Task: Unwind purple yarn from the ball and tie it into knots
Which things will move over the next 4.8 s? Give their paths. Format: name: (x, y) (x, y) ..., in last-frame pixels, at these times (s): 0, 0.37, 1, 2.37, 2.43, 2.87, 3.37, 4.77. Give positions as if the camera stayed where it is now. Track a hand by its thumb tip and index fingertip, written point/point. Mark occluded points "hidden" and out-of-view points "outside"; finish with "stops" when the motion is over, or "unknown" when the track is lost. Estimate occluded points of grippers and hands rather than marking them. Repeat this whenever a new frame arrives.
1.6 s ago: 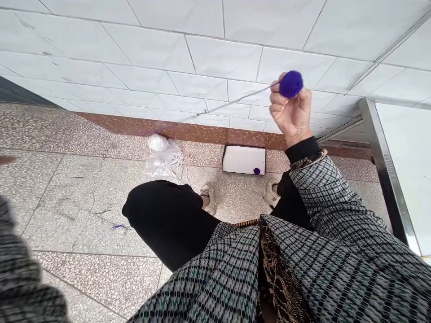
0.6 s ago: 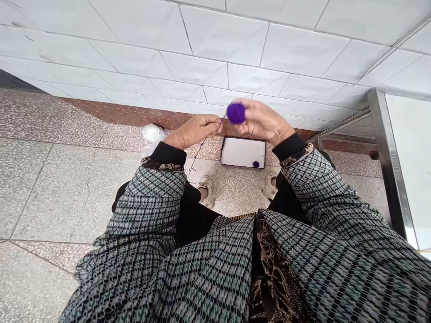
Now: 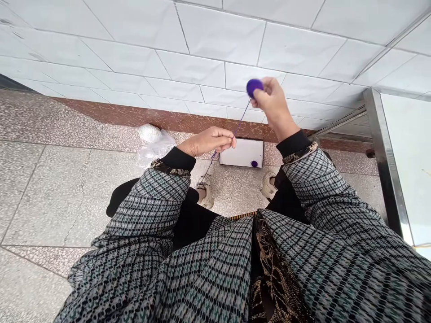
large purple yarn ball: (255, 88) (250, 125) (255, 119) (259, 88) (248, 99) (249, 102) hidden (240, 137)
left hand: (231, 140)/(231, 148) (217, 133)/(214, 139) (222, 129)/(224, 131) unknown
right hand: (249, 89)/(257, 85) (249, 129)/(240, 118) (264, 116)/(242, 111) (255, 87)/(254, 88) (245, 101)/(244, 99) (247, 101)/(251, 99) unknown

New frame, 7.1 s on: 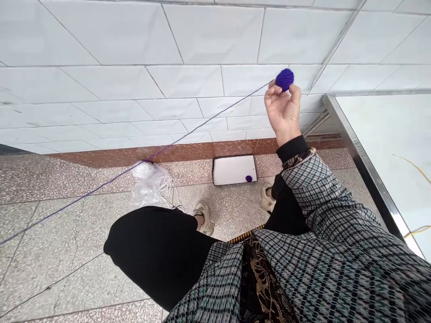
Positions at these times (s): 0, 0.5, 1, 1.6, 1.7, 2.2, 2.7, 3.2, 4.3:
large purple yarn ball: (284, 80) (215, 126) (218, 118) (210, 127) (209, 129) (214, 137) (215, 157) (224, 108) (219, 120)
right hand: (285, 72)/(279, 83) (214, 119)/(218, 124) (214, 110)/(218, 114) (206, 127)/(209, 123) (206, 129)/(209, 123) (214, 144)/(212, 136) (213, 155)/(210, 144) (214, 102)/(221, 109) (210, 128)/(215, 123)

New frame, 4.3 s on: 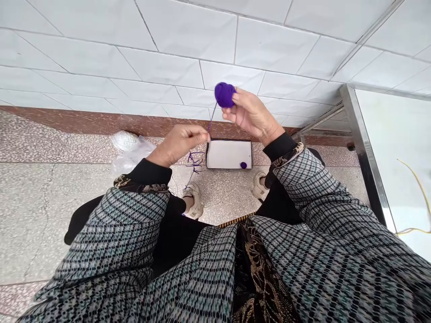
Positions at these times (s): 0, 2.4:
left hand: (207, 137)/(206, 142) outside/(7, 201)
right hand: (214, 103)/(220, 98) (219, 77)/(215, 86)

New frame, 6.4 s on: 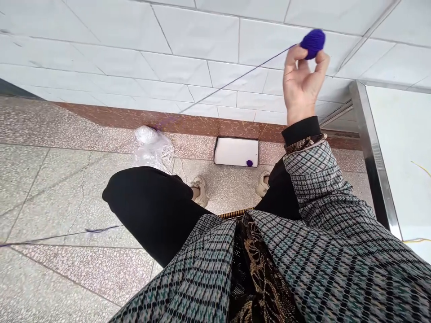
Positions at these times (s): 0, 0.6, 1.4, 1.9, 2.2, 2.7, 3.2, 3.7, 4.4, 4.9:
large purple yarn ball: (312, 43) (217, 107) (214, 143) (235, 93) (262, 60) (286, 51) (211, 122) (220, 110) (217, 107) (225, 101)
right hand: (316, 51)/(319, 38) (217, 110)/(208, 102) (216, 146)/(207, 144) (231, 93)/(230, 92) (260, 61)/(257, 64) (288, 46)/(284, 53) (209, 126)/(210, 116) (218, 112)/(222, 106) (214, 105)/(217, 107) (221, 97)/(224, 95)

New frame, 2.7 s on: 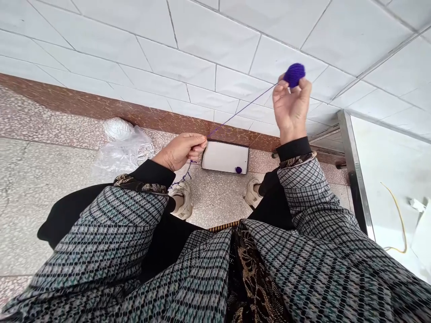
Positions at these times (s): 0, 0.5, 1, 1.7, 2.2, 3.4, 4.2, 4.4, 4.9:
large purple yarn ball: (294, 75) (216, 130) (222, 117) (224, 116) (233, 111) (221, 156) (243, 123) (239, 108) (228, 114)
left hand: (210, 141)/(199, 149) (207, 144)/(209, 119) (214, 146)/(217, 152) (210, 139)/(209, 146) (212, 140)/(205, 144) (215, 151)/(211, 156) (207, 142)/(200, 149) (221, 158)/(216, 163) (218, 144)/(214, 152)
right hand: (298, 72)/(291, 76) (214, 135)/(215, 124) (219, 118)/(225, 113) (223, 115)/(222, 115) (231, 108)/(231, 105) (226, 158)/(219, 155) (247, 125)/(233, 116) (232, 111)/(237, 103) (226, 115)/(225, 109)

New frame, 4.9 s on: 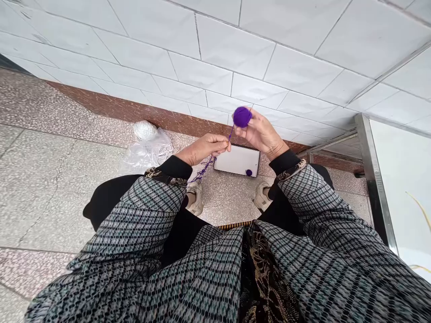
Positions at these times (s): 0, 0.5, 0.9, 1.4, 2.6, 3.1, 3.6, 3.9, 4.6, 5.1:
large purple yarn ball: (242, 117) (239, 160) (235, 155) (235, 149) (363, 74) (316, 78) (243, 112) (245, 108) (238, 109) (250, 100)
left hand: (232, 144)/(227, 152) (224, 145)/(216, 152) (219, 136)/(212, 142) (229, 152)/(226, 157) (78, 154)/(75, 169) unknown
right hand: (240, 118)/(239, 112) (246, 163)/(233, 160) (239, 159)/(229, 152) (238, 154)/(232, 148) (347, 84)/(349, 81) (321, 82)/(326, 53) (246, 113)/(234, 105) (244, 106)/(245, 105) (235, 114)/(238, 106) (246, 103)/(250, 99)

